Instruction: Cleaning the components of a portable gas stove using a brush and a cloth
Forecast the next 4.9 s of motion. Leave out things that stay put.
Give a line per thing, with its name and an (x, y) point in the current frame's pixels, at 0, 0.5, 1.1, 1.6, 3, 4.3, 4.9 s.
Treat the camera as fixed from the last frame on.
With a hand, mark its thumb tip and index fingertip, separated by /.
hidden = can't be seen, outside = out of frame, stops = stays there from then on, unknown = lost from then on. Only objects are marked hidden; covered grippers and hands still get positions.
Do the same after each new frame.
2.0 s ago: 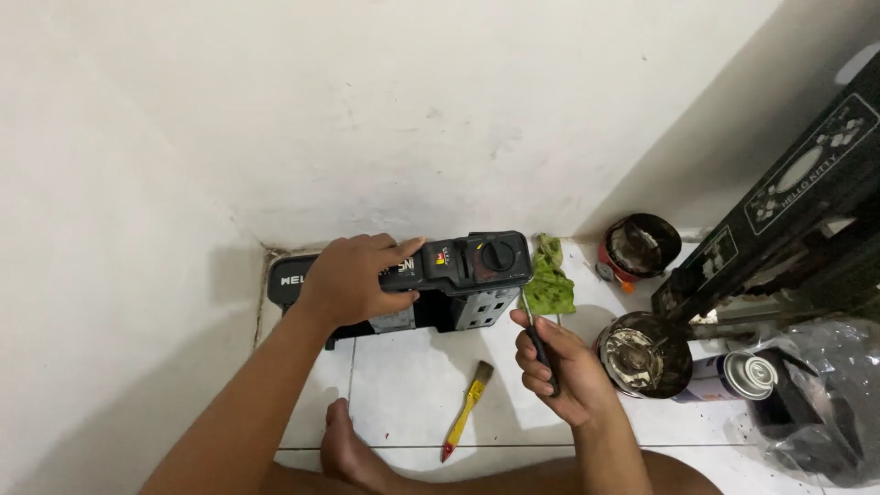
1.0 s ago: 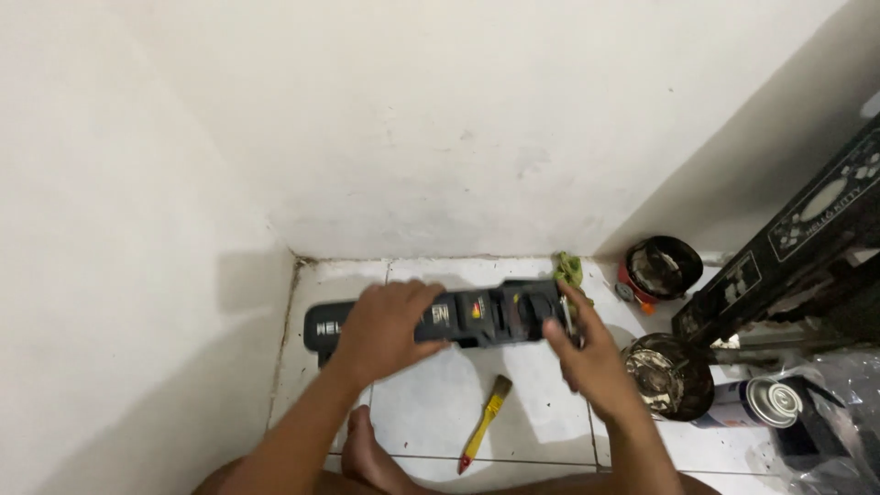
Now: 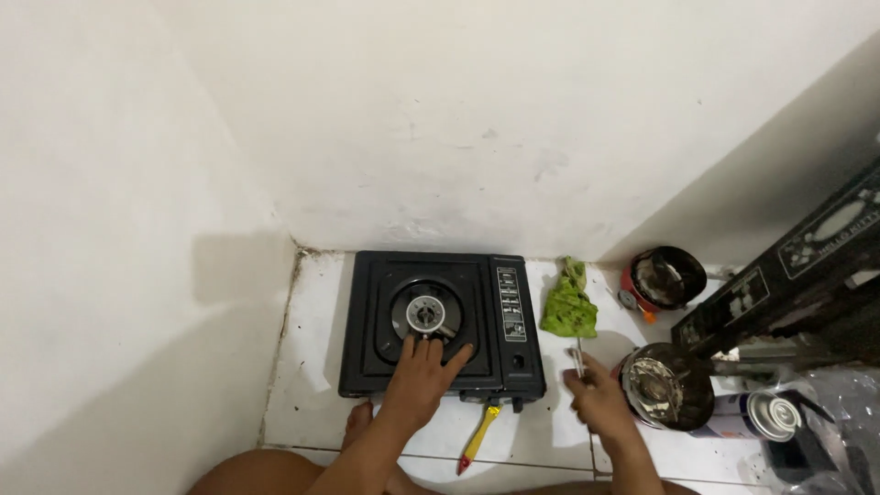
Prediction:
black square pan support plate: (425, 319) (425, 319) (422, 305) (420, 286) (472, 304) (480, 301) (431, 318)
black-handled screwdriver: (582, 374) (555, 392) stops
green cloth: (569, 304) (549, 287) (568, 312) (570, 346) (523, 258) (639, 282) (658, 368)
left hand: (430, 374)/(467, 343) (423, 381)/(463, 346) (467, 385)/(458, 322) (354, 284)/(398, 291) (431, 325)/(456, 321) (378, 274)/(427, 299) (297, 351)/(364, 320)
right hand: (568, 375)/(574, 355) (551, 337)/(563, 294) (606, 321)/(593, 307) (626, 356)/(601, 315) (521, 279)/(538, 241) (696, 235)/(619, 213) (677, 256)/(657, 260)

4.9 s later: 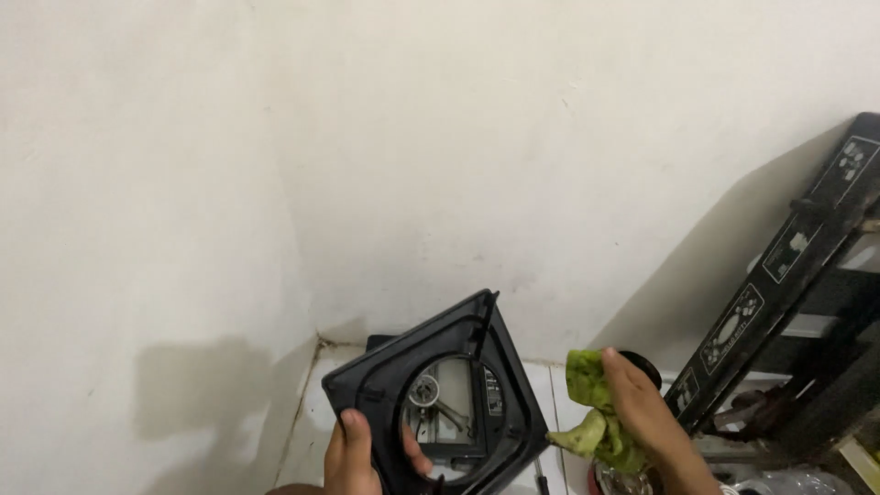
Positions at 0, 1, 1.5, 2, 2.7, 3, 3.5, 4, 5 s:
black square pan support plate: (437, 401) (414, 411) (400, 388) (401, 384) (413, 385) (415, 376) (405, 370) (457, 384) (465, 418)
green cloth: (597, 412) (515, 441) (521, 456) stops
yellow paintbrush with red tip: (473, 433) (473, 433) outside (482, 400) (478, 399) (443, 399) (432, 432) (472, 383) (514, 397)
left hand: (343, 412)/(389, 396) (348, 400)/(380, 409) (326, 388)/(371, 403) (336, 390)/(367, 392) (364, 394)/(388, 387) (398, 401)/(400, 375) (405, 408)/(399, 383) (433, 428)/(435, 404) (425, 429)/(438, 425)
right hand: (611, 350)/(604, 360) (517, 439)/(512, 437) outside (504, 471)/(514, 464) (495, 461)/(505, 455) (453, 464)/(462, 465) (438, 488)/(438, 478) (497, 432)/(508, 430) (516, 456)/(526, 450)

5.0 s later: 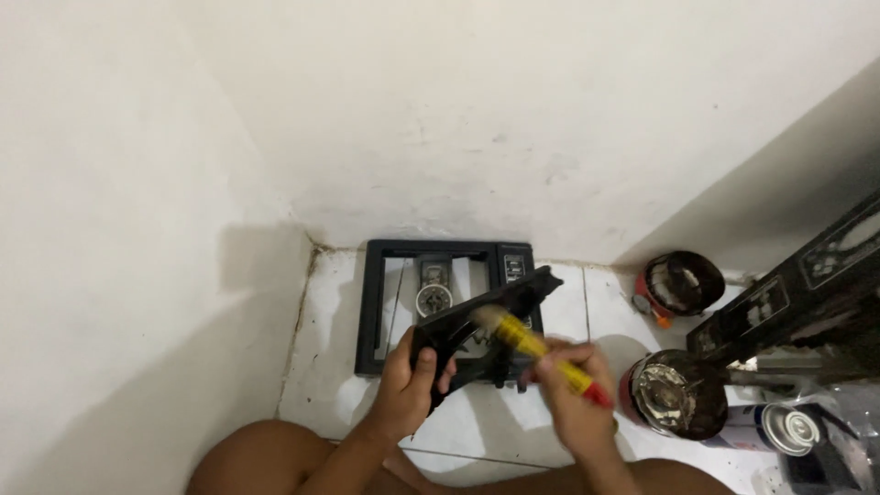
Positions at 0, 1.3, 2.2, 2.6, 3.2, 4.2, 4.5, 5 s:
black square pan support plate: (481, 333) (454, 333) (412, 310) (408, 307) (407, 310) (475, 352) (446, 334) (461, 340)
yellow paintbrush with red tip: (542, 353) (547, 348) (536, 367) (523, 355) (497, 392) (505, 404) (487, 410) (514, 402)
left hand: (432, 347)/(449, 339) (390, 320)/(421, 335) (343, 317)/(374, 315) (347, 314)/(382, 311) (340, 317)/(374, 306) (441, 373)/(464, 336) (420, 360)/(430, 313) (437, 377)/(449, 331)
right hand: (541, 371)/(553, 364) (531, 356)/(534, 352) (525, 374)/(531, 370) (515, 361)/(520, 358) (492, 403)/(486, 397) (493, 410)/(485, 407) (480, 429)/(465, 421) (503, 415)/(500, 414)

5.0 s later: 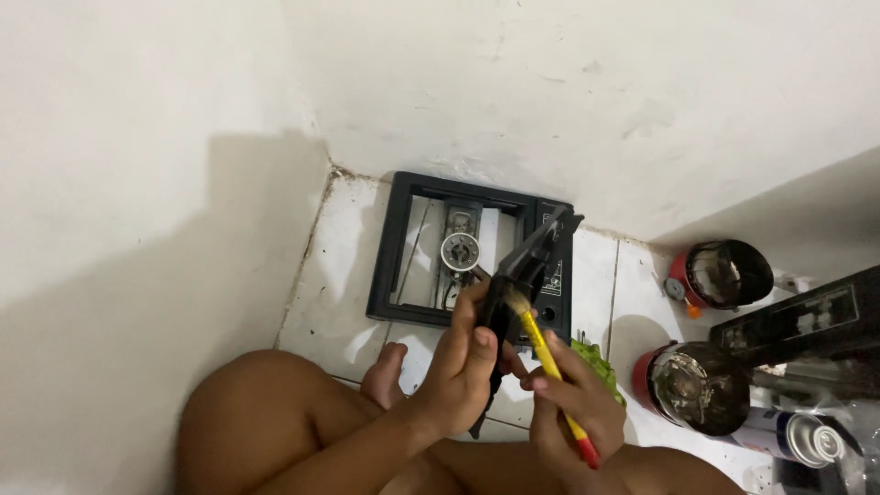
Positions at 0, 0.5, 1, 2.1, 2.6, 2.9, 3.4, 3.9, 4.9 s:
black square pan support plate: (517, 297) (448, 252) (481, 267) (534, 329) (548, 309) (543, 305) (521, 313) (542, 330) (504, 279)
yellow paintbrush with red tip: (550, 371) (565, 357) (605, 325) (596, 345) (597, 359) (691, 327) (636, 328) (608, 325) (605, 348)
left hand: (488, 333)/(499, 284) (407, 284)/(423, 237) (408, 269)/(446, 250) (483, 325)/(496, 299) (497, 341)/(505, 306) (488, 315)/(498, 282) (431, 299)/(475, 290) (443, 280)/(477, 272) (443, 293)/(489, 266)
right hand: (537, 383)/(538, 383) (547, 372)/(542, 358) (604, 332)/(603, 319) (601, 358)/(600, 346) (576, 367)/(586, 356) (689, 334)/(702, 326) (637, 318)/(613, 309) (634, 357)/(621, 314) (574, 378)/(584, 348)

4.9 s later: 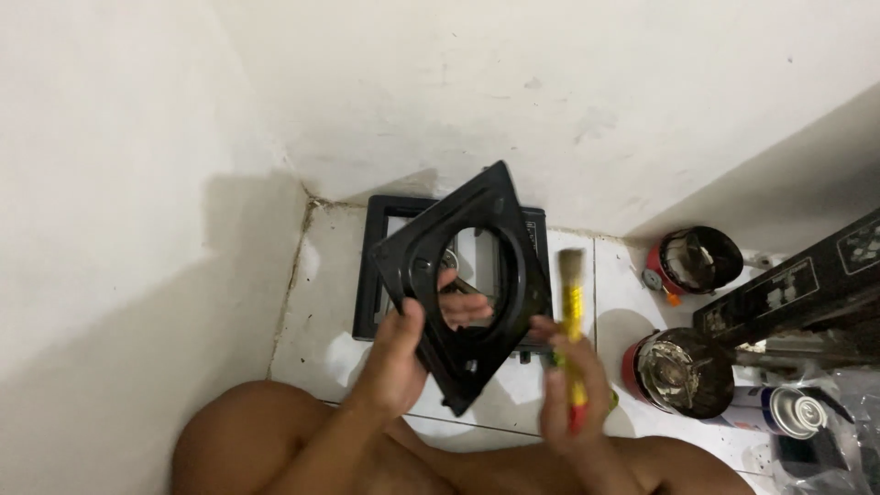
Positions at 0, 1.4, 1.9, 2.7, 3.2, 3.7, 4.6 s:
black square pan support plate: (467, 285) (507, 326) (450, 281) (477, 300) (502, 318) (510, 340) (427, 279)
yellow paintbrush with red tip: (573, 338) (569, 353) (563, 330) (511, 410) (650, 319) (571, 337) (491, 421)
left hand: (409, 305)/(454, 274) (459, 358)/(492, 345) (371, 305)/(436, 279) (417, 334)/(475, 298) (417, 321)/(483, 311) (434, 329)/(497, 323) (364, 301)/(420, 274)
right hand: (549, 371)/(554, 341) (591, 372)/(568, 355) (559, 341)/(547, 325) (509, 415)/(494, 417) (661, 337)/(655, 313) (585, 349)/(565, 331) (485, 432)/(474, 434)

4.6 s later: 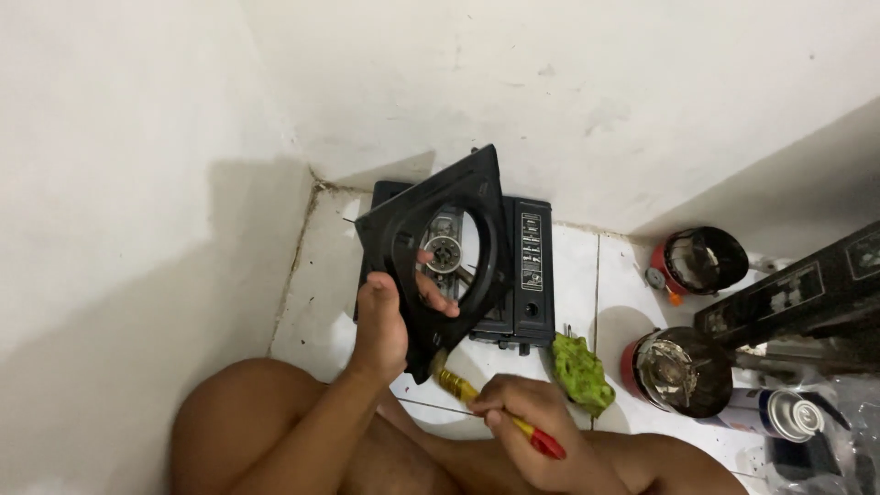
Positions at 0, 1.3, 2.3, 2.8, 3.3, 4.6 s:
black square pan support plate: (437, 261) (481, 265) (500, 270) (502, 270) (499, 305) (360, 232)
yellow paintbrush with red tip: (495, 407) (534, 341) (531, 343) (551, 322) (536, 343) (589, 301)
left hand: (373, 281)/(429, 256) (407, 329)/(466, 290) (474, 346)/(494, 305) (478, 334)/(495, 306) (454, 310)/(490, 306) (337, 240)/(371, 229)
right hand: (489, 418)/(477, 419) (544, 339)/(523, 343) (541, 345)/(524, 347) (541, 325)/(532, 317) (525, 363)/(517, 350) (560, 306)/(565, 313)

